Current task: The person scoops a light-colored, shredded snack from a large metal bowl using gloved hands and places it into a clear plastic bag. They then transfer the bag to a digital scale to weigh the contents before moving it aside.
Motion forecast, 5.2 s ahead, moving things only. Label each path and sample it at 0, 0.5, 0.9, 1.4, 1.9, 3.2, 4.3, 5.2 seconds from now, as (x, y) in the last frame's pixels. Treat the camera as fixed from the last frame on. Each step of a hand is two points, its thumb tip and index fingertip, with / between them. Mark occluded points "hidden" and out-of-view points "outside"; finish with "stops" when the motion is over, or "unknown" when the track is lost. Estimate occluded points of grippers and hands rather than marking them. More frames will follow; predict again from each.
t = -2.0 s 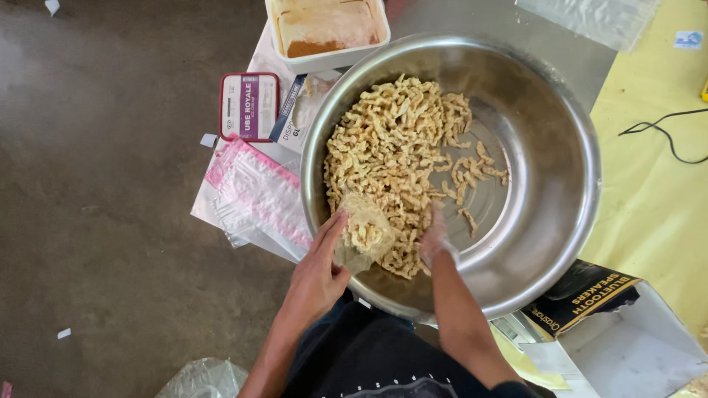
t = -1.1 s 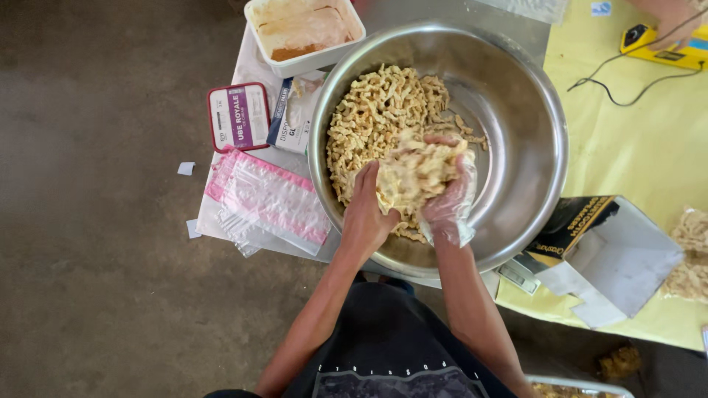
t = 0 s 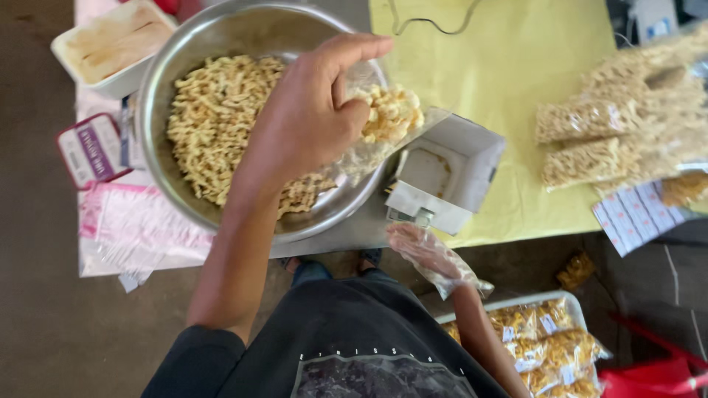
clear plastic snack bag: (382, 124) (482, 176) (466, 179) stops
clear plastic snack bag: hidden hidden hidden hidden hidden (145, 185) (255, 213) (228, 179)
handful of shredded snack: hidden hidden hidden hidden hidden (268, 168) (331, 152) (326, 150)
left hand: (357, 106)/(385, 36) (480, 177)/(512, 151) (418, 171)/(418, 142) (202, 212)/(207, 215) (218, 188)/(209, 193) (144, 182)/(155, 186) (284, 193)/(268, 194) (205, 173)/(202, 159)
right hand: (391, 241)/(388, 230) (440, 277)/(436, 269) (412, 254)/(408, 245) (330, 231)/(327, 223) (308, 230)/(318, 228) (285, 145)/(270, 152) (361, 133)/(331, 123) (355, 126)/(321, 119)

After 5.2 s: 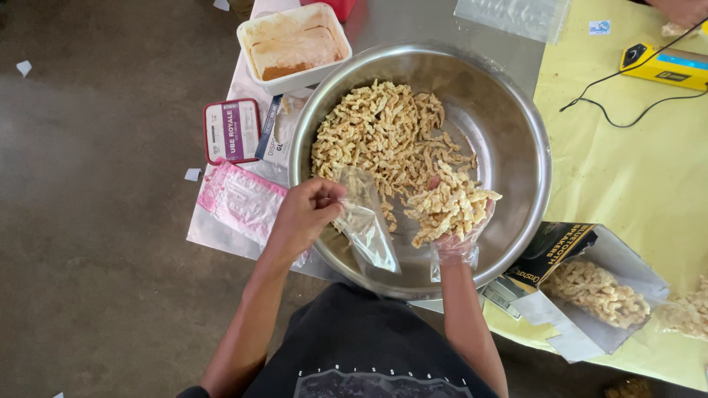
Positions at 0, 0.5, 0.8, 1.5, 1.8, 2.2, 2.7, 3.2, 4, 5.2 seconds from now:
clear plastic snack bag: (363, 219) (339, 182) (346, 183) (341, 163) (348, 176) (353, 180) (352, 183) (353, 190) (343, 186) (360, 208)
handful of shredded snack: (450, 206) (449, 211) (451, 212) (449, 193) (435, 169) (423, 169) hidden hidden hidden hidden
left hand: (344, 207)/(344, 190) (308, 159)/(275, 142) (303, 139)/(309, 130) (352, 187)/(361, 165) (364, 190)/(380, 170) (372, 203)/(374, 164) (361, 206)/(366, 163) (338, 206)/(333, 163) (332, 209)/(328, 171) (347, 233)/(336, 192)
right hand: (493, 193)/(456, 173) (493, 202)/(454, 178) (495, 201)/(458, 177) (496, 182)/(449, 158) (484, 176)/(445, 141) (464, 163)/(444, 137) (378, 184)/(377, 167) (466, 148)/(466, 150) (392, 134)/(381, 138) (450, 93)/(454, 89)

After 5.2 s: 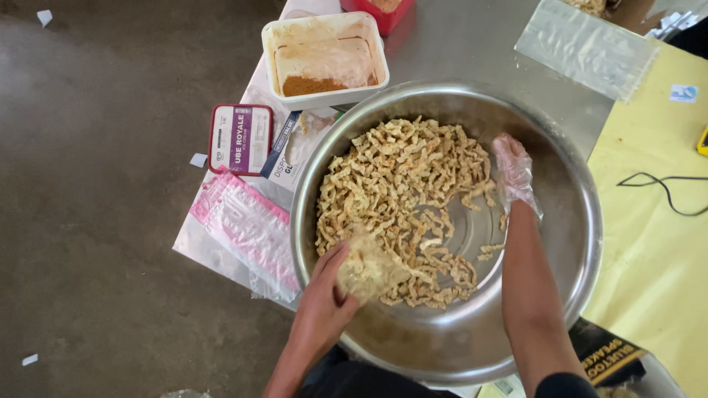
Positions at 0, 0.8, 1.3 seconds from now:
clear plastic snack bag: (371, 269) (327, 259) (365, 278)
left hand: (351, 298)/(344, 243) (311, 299)/(305, 241) (357, 305)/(345, 244)
right hand: (490, 139)/(493, 133) (403, 185)/(389, 185) (486, 212)/(450, 177)

